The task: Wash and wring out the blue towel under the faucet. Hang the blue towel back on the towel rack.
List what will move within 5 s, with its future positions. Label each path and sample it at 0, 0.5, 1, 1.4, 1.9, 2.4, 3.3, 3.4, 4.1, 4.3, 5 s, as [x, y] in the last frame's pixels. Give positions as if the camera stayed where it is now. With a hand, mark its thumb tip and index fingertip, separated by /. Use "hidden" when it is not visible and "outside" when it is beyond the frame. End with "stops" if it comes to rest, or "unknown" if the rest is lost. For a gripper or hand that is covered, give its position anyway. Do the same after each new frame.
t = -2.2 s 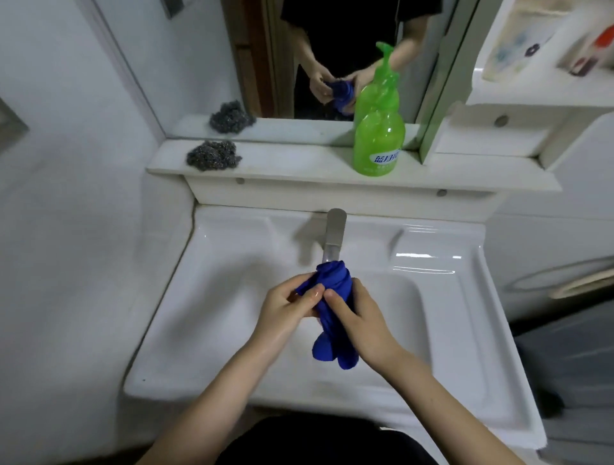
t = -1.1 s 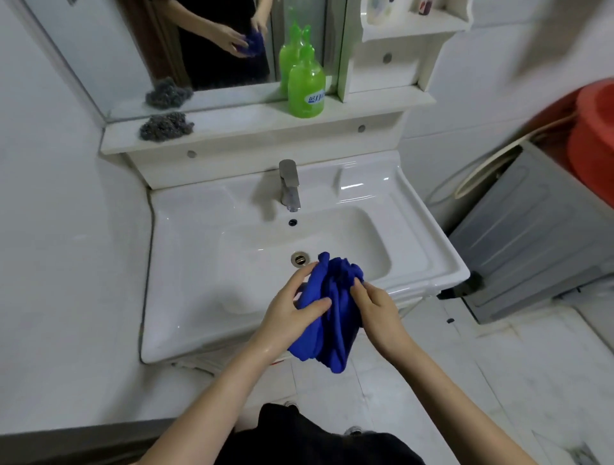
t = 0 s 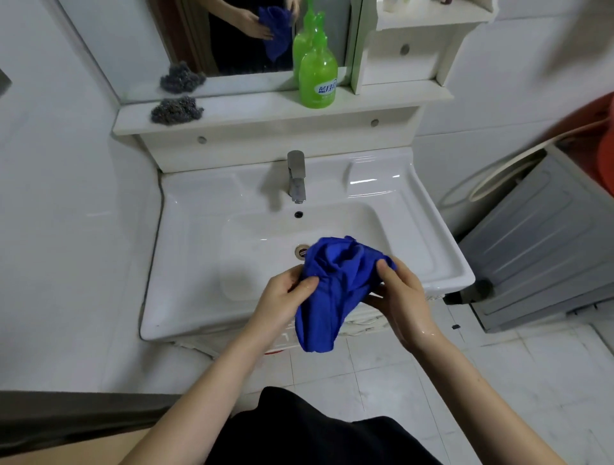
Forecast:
blue towel: [338, 283] [394, 286] [460, 338] [462, 312] [499, 344] [581, 377] [583, 179] [576, 172] outside outside outside
left hand: [322, 278]/[326, 275] [351, 299]/[366, 280] [417, 312]/[412, 308] [411, 242]/[413, 257] [466, 257]/[462, 271] [526, 289]/[521, 301] [535, 155]/[542, 162] [533, 147]/[536, 155] outside outside outside
right hand: [376, 263]/[361, 268] [473, 259]/[469, 268] [574, 280]/[567, 284] [533, 332]/[539, 330] outside outside outside outside outside outside outside

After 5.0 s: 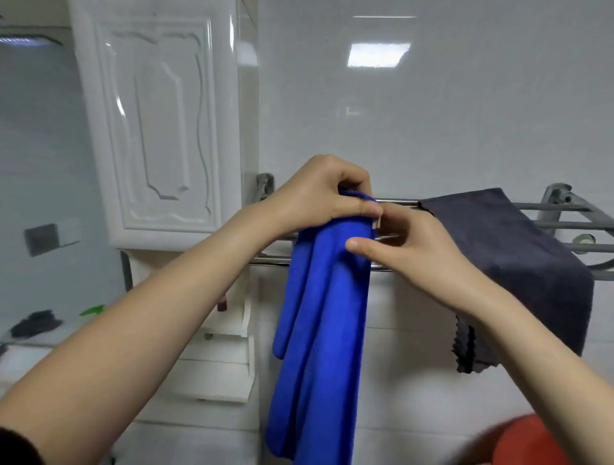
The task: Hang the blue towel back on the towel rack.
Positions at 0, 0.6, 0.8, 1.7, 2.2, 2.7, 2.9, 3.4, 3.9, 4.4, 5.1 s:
blue towel: [324, 331] [362, 288] [369, 294] [349, 342] [353, 349] [344, 343] [350, 346] [361, 329] [358, 345] [337, 350] [342, 360]
left hand: [378, 208]/[363, 208] [337, 249]/[346, 242] [305, 218]/[310, 217] [313, 256]/[312, 250] [309, 254]/[317, 254] [315, 252]/[317, 247] [316, 248]/[320, 253] [317, 227]/[310, 225] [322, 265]/[320, 267] [217, 295]/[236, 295] [288, 297]/[298, 291]
right hand: [349, 241]/[350, 221] [396, 146]/[399, 175] [419, 172]/[440, 202] [417, 256]/[393, 264] [389, 266]/[396, 268] [386, 253]/[390, 256] [390, 255]/[383, 261] [393, 227]/[396, 228] [378, 247]/[392, 266] [328, 263]/[334, 269] [331, 262]/[329, 267]

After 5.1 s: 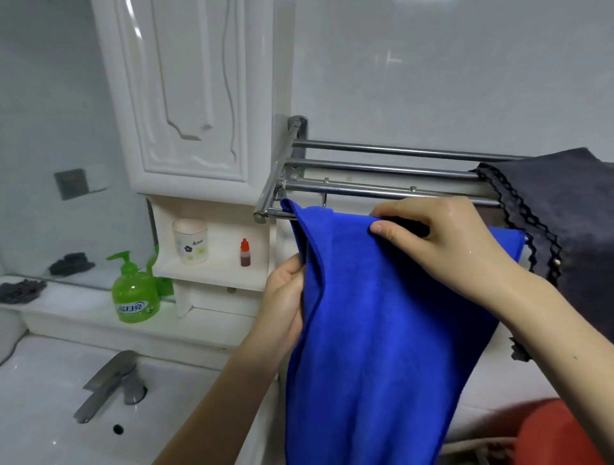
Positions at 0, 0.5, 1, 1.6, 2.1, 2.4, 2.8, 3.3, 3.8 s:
blue towel: [379, 331] [384, 326] [384, 335] [384, 324] [377, 318] [380, 312] [393, 320] [391, 335] [366, 318]
left hand: [319, 257]/[330, 251] [319, 287]/[333, 280] [316, 293]/[328, 293] [297, 341]/[306, 355] [296, 393]/[309, 401] [296, 401]/[305, 391] [339, 211]/[343, 189] [300, 208]/[301, 214] [285, 208]/[284, 212]
right hand: [375, 219]/[372, 226] [508, 313]/[495, 313] [459, 290]/[446, 282] [446, 367]/[425, 358] [427, 405]/[409, 414] [422, 423]/[421, 433] [441, 228]/[436, 204] [440, 241]/[471, 246] [439, 236]/[455, 244]

